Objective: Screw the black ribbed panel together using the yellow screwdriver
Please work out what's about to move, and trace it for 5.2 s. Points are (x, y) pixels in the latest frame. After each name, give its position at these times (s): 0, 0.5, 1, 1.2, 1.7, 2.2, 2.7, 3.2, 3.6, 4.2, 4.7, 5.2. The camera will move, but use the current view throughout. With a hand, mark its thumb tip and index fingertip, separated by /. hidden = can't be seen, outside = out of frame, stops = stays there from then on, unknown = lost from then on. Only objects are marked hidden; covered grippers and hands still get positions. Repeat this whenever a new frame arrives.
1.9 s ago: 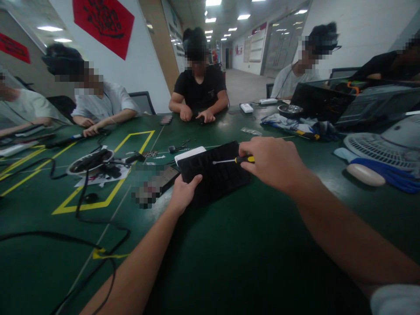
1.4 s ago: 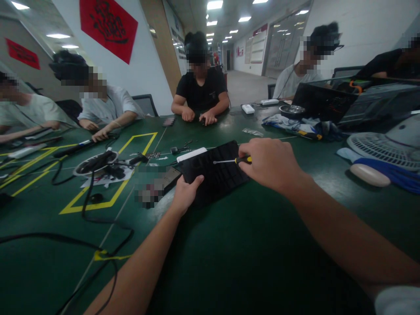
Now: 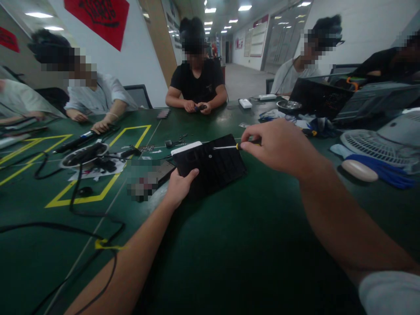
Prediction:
yellow and black screwdriver: (238, 146) (236, 149) (234, 152) stops
right hand: (244, 143)/(242, 144) (246, 151)/(241, 147) (240, 151)/(238, 150) (240, 151)/(237, 150) (237, 154)/(234, 153) (235, 151)/(235, 153) (241, 155)/(238, 152) (246, 155)/(239, 151) (244, 155)/(238, 151) (242, 156)/(237, 153) (240, 154)/(235, 152) (236, 151)/(239, 152)

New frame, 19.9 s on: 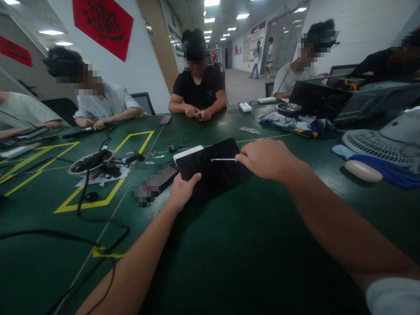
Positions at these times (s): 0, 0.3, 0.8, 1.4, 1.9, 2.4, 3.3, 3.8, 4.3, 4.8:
right hand: (237, 154)/(245, 161) (237, 155)/(239, 156) (239, 156)/(240, 158) (239, 153)/(240, 154) (239, 154)/(240, 156) (238, 156)/(238, 158) (240, 156)/(241, 160) (241, 163)/(241, 154) (244, 158)/(243, 156) (244, 160)/(243, 158)

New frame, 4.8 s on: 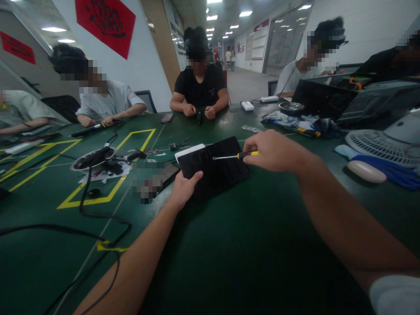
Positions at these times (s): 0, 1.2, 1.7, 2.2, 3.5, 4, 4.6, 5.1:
right hand: (246, 158)/(245, 156) (246, 158)/(244, 157) (246, 158)/(244, 157) (245, 158)/(245, 157) (244, 158)/(244, 156) (245, 158)/(244, 155) (241, 154)/(247, 157) (241, 151)/(244, 153)

